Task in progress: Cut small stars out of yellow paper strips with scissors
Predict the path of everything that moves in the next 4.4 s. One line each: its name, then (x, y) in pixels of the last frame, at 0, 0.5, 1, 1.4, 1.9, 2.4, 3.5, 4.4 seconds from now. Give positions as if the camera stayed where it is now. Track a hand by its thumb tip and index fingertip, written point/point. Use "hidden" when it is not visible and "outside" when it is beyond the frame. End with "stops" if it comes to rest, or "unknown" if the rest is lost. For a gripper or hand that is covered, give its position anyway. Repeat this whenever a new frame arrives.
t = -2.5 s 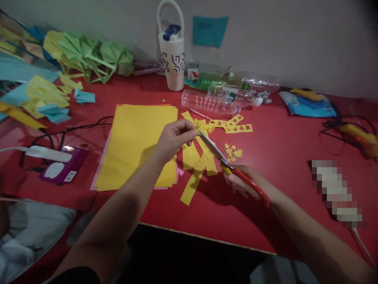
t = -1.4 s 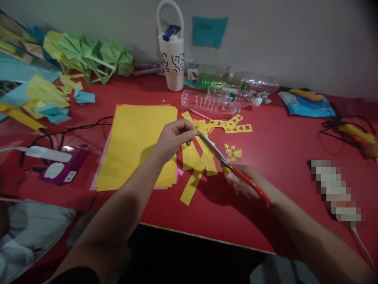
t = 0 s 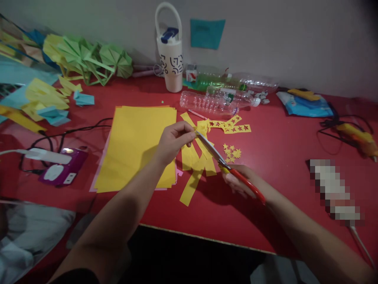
red-handled scissors: (224, 163) (222, 163) (223, 163) (223, 163) (223, 163) (223, 163) (241, 144) (222, 164)
yellow paper strip with star cutouts: (203, 128) (201, 128) (201, 128) (201, 128) (201, 128) (206, 132) hidden (206, 158)
small yellow paper star: hidden hidden hidden hidden hidden (196, 133) (222, 162) (198, 134)
left hand: (195, 135)/(192, 138) (198, 136)/(194, 142) (200, 137)/(195, 143) (199, 138)/(194, 143) (201, 139)/(195, 143) (199, 140)/(193, 143) (225, 167)/(221, 171) (196, 134)/(195, 138)
right hand: (221, 176)/(231, 183) (220, 175)/(227, 185) (220, 173)/(229, 184) (219, 173)/(231, 184) (219, 174)/(230, 183) (217, 176)/(231, 183) (221, 157)/(228, 165) (220, 181)/(224, 184)

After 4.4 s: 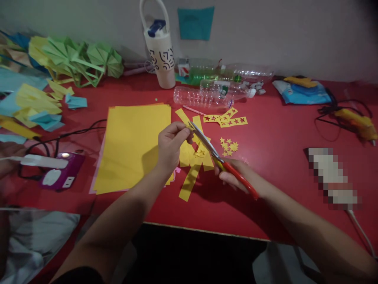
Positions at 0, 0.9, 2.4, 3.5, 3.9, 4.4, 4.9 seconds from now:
red-handled scissors: (218, 158) (218, 157) (216, 160) (262, 125) (268, 123) (242, 136) (258, 129)
yellow paper strip with star cutouts: (201, 154) (201, 154) (201, 154) hidden hidden (202, 140) (200, 135)
small yellow paper star: (191, 129) (189, 127) (187, 126) (222, 141) hidden hidden hidden
left hand: (189, 130)/(188, 134) (187, 129)/(187, 136) (185, 129)/(185, 135) (217, 141)/(215, 148) (226, 142)/(224, 144) (193, 141)/(194, 139) (200, 134)/(200, 136)
right hand: (215, 175)/(221, 177) (210, 170)/(225, 176) (209, 173)/(225, 180) (254, 126)/(247, 142) (257, 122)/(250, 139) (228, 140)/(240, 150) (241, 134)/(249, 148)

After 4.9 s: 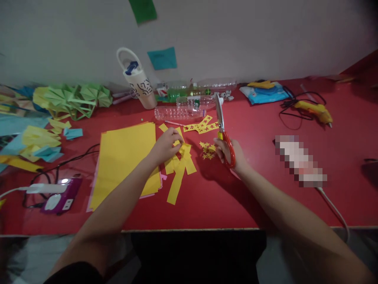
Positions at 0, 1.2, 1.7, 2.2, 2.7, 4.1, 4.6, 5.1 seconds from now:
red-handled scissors: (223, 132) (219, 132) (218, 135) (217, 135) (208, 136) (200, 154) (198, 156) (195, 161)
yellow paper strip with star cutouts: (180, 144) (203, 125) stops
yellow paper strip with drawn stars: hidden (173, 162) (171, 159) (173, 158) (189, 148) (163, 140) (152, 136) (149, 137)
left hand: (180, 143)/(181, 145) (181, 154)/(182, 153) (168, 157)/(169, 148) (172, 147)/(170, 148) (185, 147)/(179, 144) (177, 142)/(180, 149) (168, 139)/(172, 148) (166, 140)/(168, 151)
right hand: (211, 138)/(220, 148) (207, 140)/(216, 149) (206, 141)/(217, 151) (205, 142)/(217, 151) (197, 150)/(208, 155) (191, 170)/(207, 168) (194, 170)/(207, 173) (189, 176)/(205, 176)

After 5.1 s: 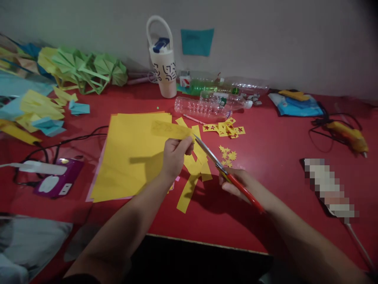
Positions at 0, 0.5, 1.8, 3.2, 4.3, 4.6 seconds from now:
left hand: (191, 138)/(191, 151) (197, 142)/(198, 148) (197, 142)/(197, 155) stops

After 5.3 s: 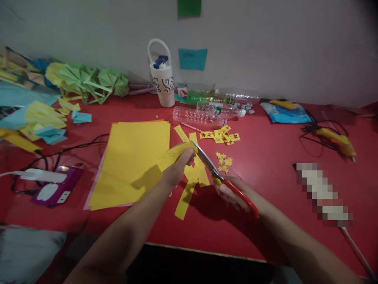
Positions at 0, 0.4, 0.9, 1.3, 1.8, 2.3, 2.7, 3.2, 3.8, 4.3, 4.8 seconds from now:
yellow paper strip with drawn stars: (175, 155) (174, 153) (172, 149) (172, 149) (175, 152) (177, 156) (176, 157) (176, 156) (176, 142) (173, 132) (177, 131)
left hand: (193, 147)/(190, 163) (189, 148)/(186, 162) (188, 151)/(188, 161) (188, 150)/(185, 161) (190, 149)/(189, 160) (195, 146)/(190, 165) (198, 145)/(190, 165) (197, 144)/(190, 166) (189, 145)/(186, 160) (187, 143)/(185, 149) (191, 146)/(190, 150)

